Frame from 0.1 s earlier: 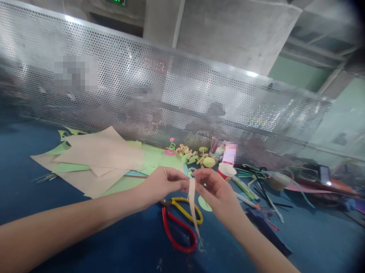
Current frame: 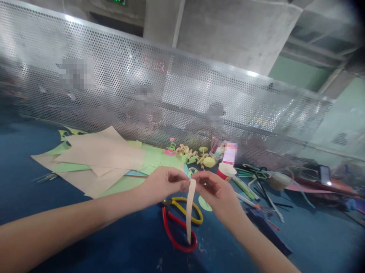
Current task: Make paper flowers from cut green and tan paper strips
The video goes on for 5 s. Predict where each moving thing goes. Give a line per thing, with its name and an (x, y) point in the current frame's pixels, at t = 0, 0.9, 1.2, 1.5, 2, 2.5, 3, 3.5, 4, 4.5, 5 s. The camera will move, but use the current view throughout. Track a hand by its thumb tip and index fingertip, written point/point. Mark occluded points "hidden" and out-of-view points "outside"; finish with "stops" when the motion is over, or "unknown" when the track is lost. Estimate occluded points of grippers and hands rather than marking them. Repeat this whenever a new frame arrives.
tan paper strip: (189, 209) (195, 209) (205, 210) (207, 204) (222, 212) (222, 203) (215, 194) (219, 188) (189, 192) (193, 185) (194, 185)
left hand: (191, 186)/(192, 187) (190, 188)/(191, 191) (191, 188)/(193, 190) (192, 189)/(193, 191) (195, 189)/(195, 192) (189, 178)/(189, 184) (193, 184)/(194, 187) (192, 185)/(192, 190) (192, 186)/(189, 187) (193, 180)/(191, 186) (195, 180)/(193, 183)
right hand: (194, 184)/(192, 180) (193, 184)/(198, 185) (194, 182)/(200, 186) (194, 183)/(202, 185) (195, 180)/(196, 188) (200, 179)/(193, 178) (197, 184)/(192, 178) (197, 186)/(191, 183) (195, 185)/(191, 184) (197, 184)/(195, 178) (197, 186)/(193, 181)

